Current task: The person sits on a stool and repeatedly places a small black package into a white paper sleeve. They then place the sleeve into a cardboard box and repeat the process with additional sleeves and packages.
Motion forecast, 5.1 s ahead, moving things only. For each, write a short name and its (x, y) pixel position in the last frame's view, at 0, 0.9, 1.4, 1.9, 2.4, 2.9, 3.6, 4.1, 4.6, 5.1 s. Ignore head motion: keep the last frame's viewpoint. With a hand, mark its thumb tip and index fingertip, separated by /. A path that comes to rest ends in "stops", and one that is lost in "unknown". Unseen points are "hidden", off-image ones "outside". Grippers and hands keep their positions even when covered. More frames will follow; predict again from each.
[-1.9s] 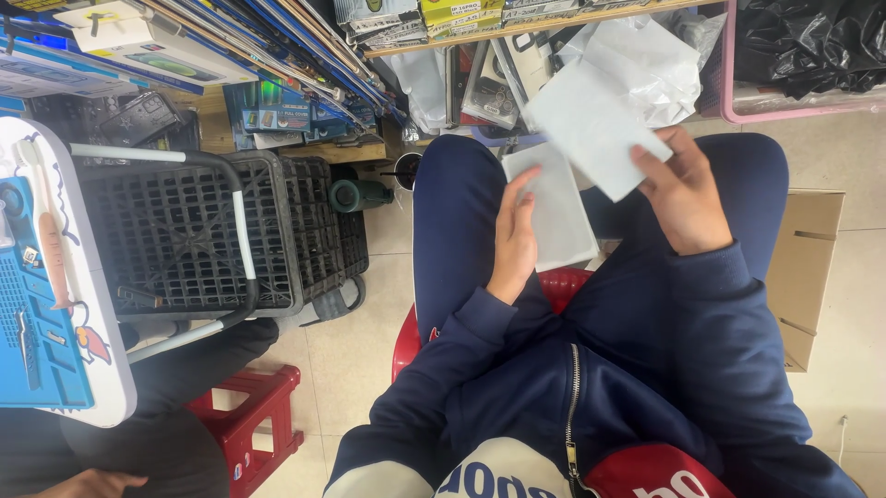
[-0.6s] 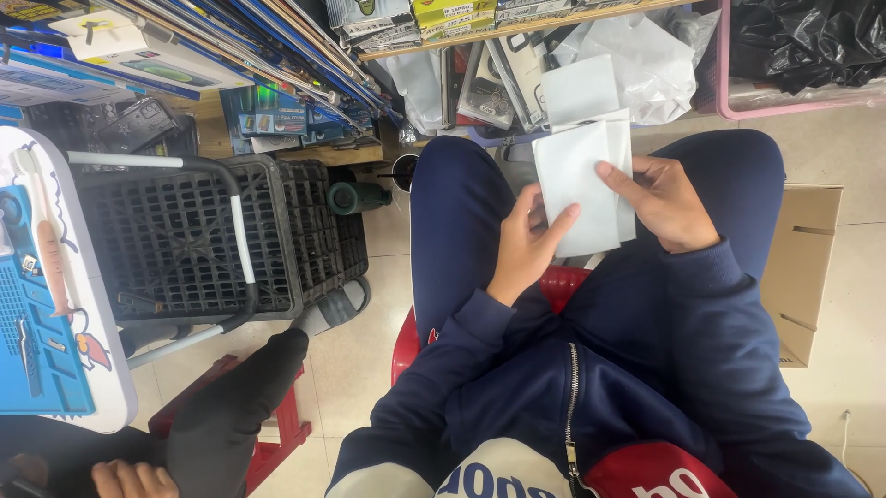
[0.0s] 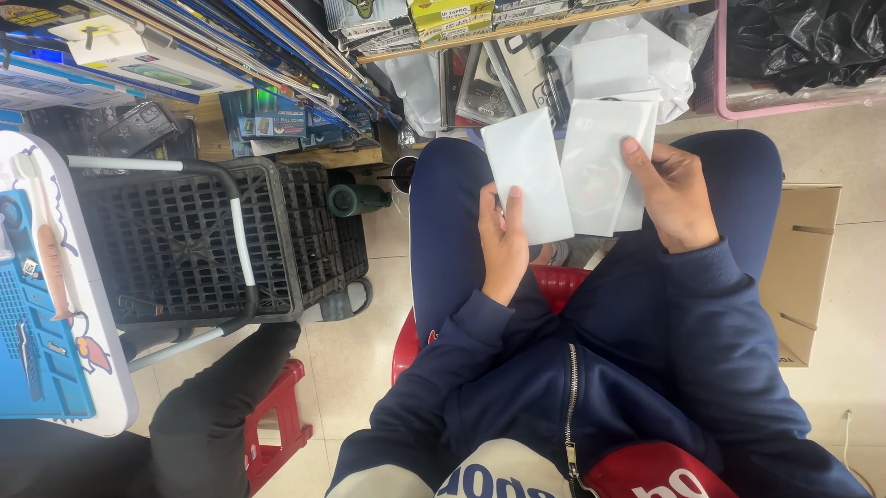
white paper sleeve: (611, 72) (626, 61) (580, 91) (654, 81) (537, 209) (537, 217) (538, 201) (542, 197) (583, 202) (579, 223)
stack of white paper sleeves: (529, 177) (537, 186) (557, 196) (531, 190) (527, 152) (532, 151) (566, 155) (579, 153) (526, 168) (546, 186)
left hand: (513, 189)/(516, 186) (544, 185)/(539, 192) (571, 191)/(557, 188) (526, 192)/(505, 177) (516, 185)/(525, 173) (515, 180)/(536, 193) (538, 184)/(548, 203) (558, 190)/(552, 212) (580, 204)/(553, 181) (575, 218)/(573, 226)
right hand: (620, 138)/(611, 147) (659, 136)/(637, 152) (623, 150)/(604, 167) (650, 140)/(698, 79) (572, 242)/(554, 177) (571, 283)/(549, 200) (563, 261)/(555, 177) (573, 223)/(585, 145) (613, 176)/(613, 176) (598, 186)/(588, 173)

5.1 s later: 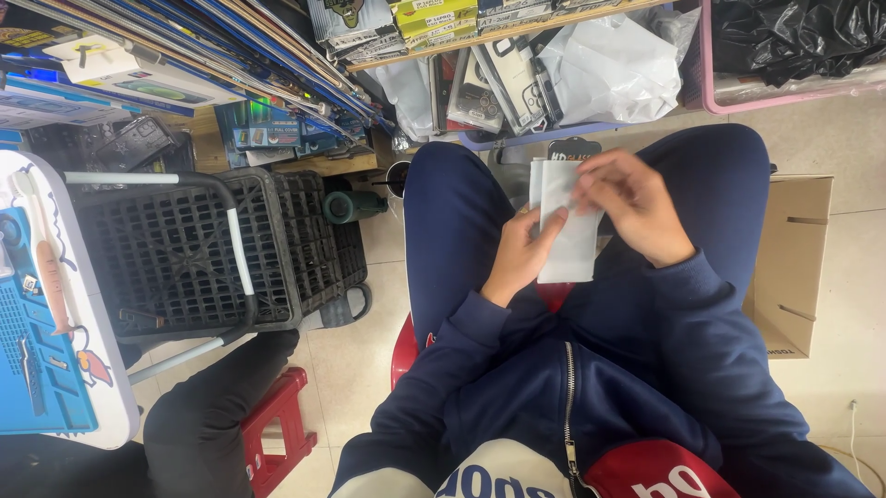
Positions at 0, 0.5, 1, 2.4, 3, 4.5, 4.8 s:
white paper sleeve: (569, 221) (575, 225) (579, 226) (546, 226) (558, 236) stops
black HD Glass package: (572, 149) (598, 152) (637, 137) (567, 130) (591, 145) (595, 150) (597, 149)
stack of white paper sleeves: (536, 187) (542, 180) (552, 181) (506, 170) (523, 174) stops
left hand: (566, 217)/(564, 225) (579, 217)/(569, 235) (583, 220)/(565, 245) (537, 185)/(546, 211) (553, 195)/(552, 224) (554, 197)/(554, 222) (561, 196)/(560, 224)
right hand: (586, 185)/(575, 172) (628, 151)/(618, 158) (668, 132)/(652, 142) (561, 210)/(533, 191) (561, 214)/(543, 177) (577, 182)/(570, 138) (581, 178)/(568, 142)

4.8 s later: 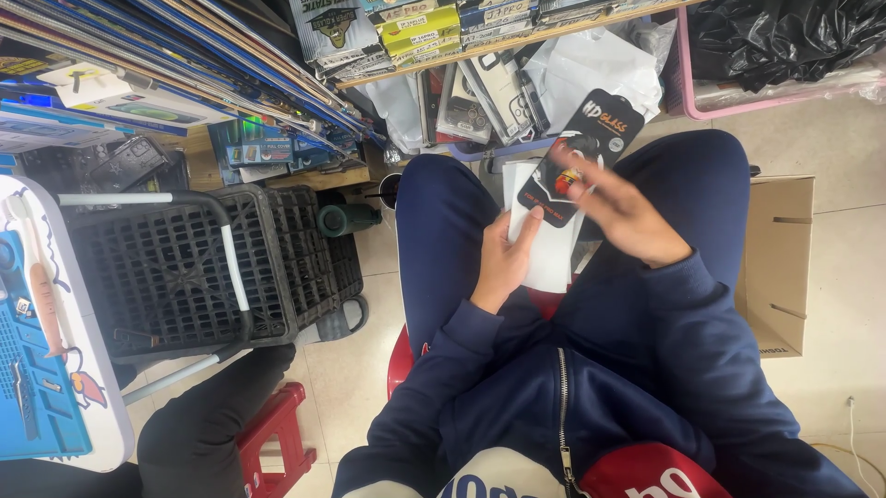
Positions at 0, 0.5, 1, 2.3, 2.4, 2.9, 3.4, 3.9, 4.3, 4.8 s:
black HD Glass package: (580, 158) (563, 149) (559, 153) (582, 162) (586, 167) (582, 160) (582, 157) (579, 158) (578, 157) (595, 149)
left hand: (547, 204)/(547, 232) (533, 200)/(540, 227) (527, 197)/(533, 225) (549, 203)/(548, 233) (557, 207)/(553, 236) (543, 205)/(543, 235) (541, 208)/(541, 239) (539, 214)/(544, 216) (539, 215)/(547, 206) (528, 210)/(538, 221)
right hand: (565, 186)/(551, 152) (541, 222)/(515, 195) (555, 197)/(534, 172) (596, 160)/(596, 117) (621, 147)/(636, 97) (552, 212)/(530, 183) (543, 226)/(520, 203) (591, 164)/(582, 155) (595, 162)/(590, 171) (608, 146)/(597, 148)

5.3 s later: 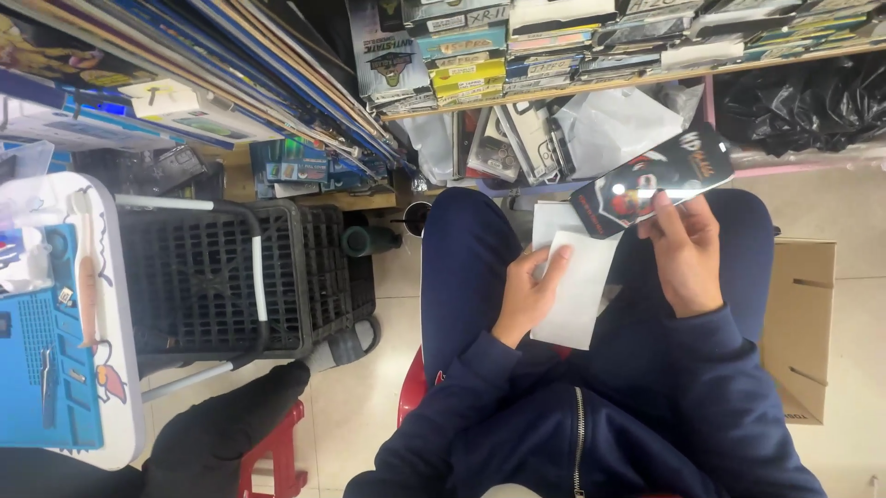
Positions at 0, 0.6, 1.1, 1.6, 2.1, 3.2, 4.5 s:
white paper sleeve: (574, 290) (579, 293) (583, 299) (572, 290) (651, 245) (715, 368) hidden
black HD Glass package: (651, 181) (633, 198) (622, 216) (584, 232) hidden hidden hidden
white paper sleeve: hidden hidden hidden hidden (561, 247) (589, 267) (567, 264)
stack of white paper sleeves: (552, 223) (558, 225) (563, 228) (554, 218) (596, 237) (626, 252) (532, 222)
left hand: (568, 253)/(574, 256) (579, 250)/(584, 261) (587, 255)/(590, 266) (567, 244)/(578, 253) (551, 242)/(576, 249) (582, 253)/(600, 263) (564, 259)/(555, 238)
right hand: (659, 194)/(652, 191) (648, 201)/(637, 200) (633, 216)/(652, 169) (590, 249)/(587, 227) (698, 220)/(705, 201) (747, 394)/(745, 376) (660, 201)/(657, 191)

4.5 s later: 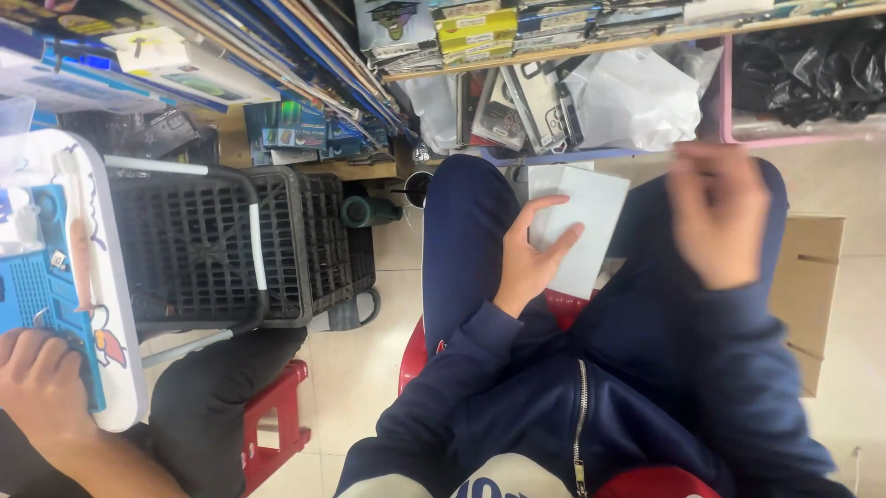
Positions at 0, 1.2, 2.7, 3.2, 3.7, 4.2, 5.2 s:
white paper sleeve: (581, 231) (564, 230) (560, 214) (569, 216) (577, 224) (596, 244) (581, 256)
black HD Glass package: hidden hidden (536, 157) (560, 156) (578, 154) (621, 157) (611, 168)
stack of white paper sleeves: (545, 187) (581, 176) (591, 212) (584, 273) (569, 276) (567, 203) (553, 191)
left hand: (578, 225)/(569, 204) (543, 204)/(562, 213) (561, 201)/(564, 213) (575, 216)/(570, 215) (584, 225)/(576, 222) (602, 236)/(592, 241) (591, 222)/(582, 241)
right hand: (681, 165)/(679, 153) (599, 285)/(579, 257) (580, 280)/(570, 170) (580, 270)/(582, 164) (575, 264)/(585, 157) (630, 181)/(635, 144) (628, 177)/(640, 127)

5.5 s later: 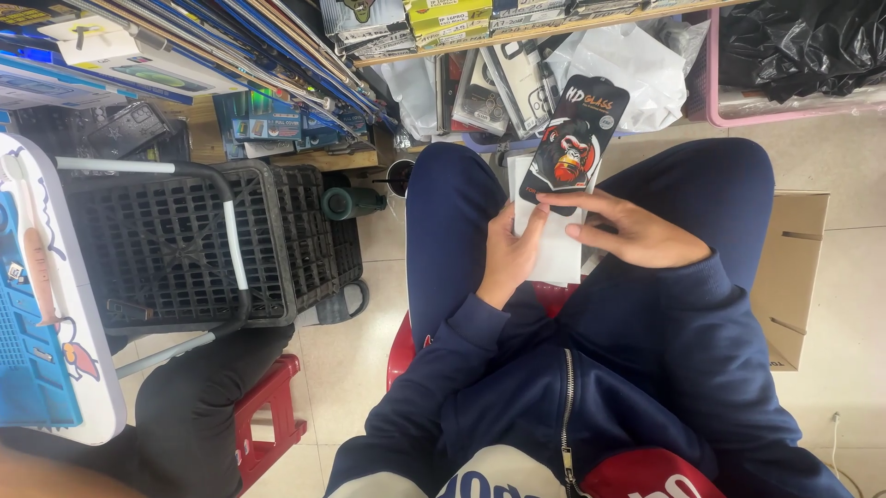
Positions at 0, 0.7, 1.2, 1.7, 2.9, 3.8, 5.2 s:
white paper sleeve: (552, 242) (556, 246) (562, 250) (568, 256) (564, 252) (561, 249) (550, 236)
black HD Glass package: (574, 145) (589, 148) (595, 160) (607, 169) (597, 162) (595, 160) (578, 144)
stack of white paper sleeves: (516, 177) (524, 176) (532, 180) (546, 184) (534, 182) (530, 179) (514, 176)
left hand: (551, 201)/(553, 221) (560, 207)/(559, 219) (566, 210)/(560, 226) (583, 219)/(575, 229) (572, 212)/(568, 229) (566, 208)/(562, 228) (546, 193)/(549, 215)
right hand: (562, 225)/(535, 195) (565, 220)/(536, 200) (569, 206)/(555, 164) (635, 149)/(647, 96) (632, 150)/(642, 99) (624, 152)/(625, 109) (608, 163)/(588, 136)

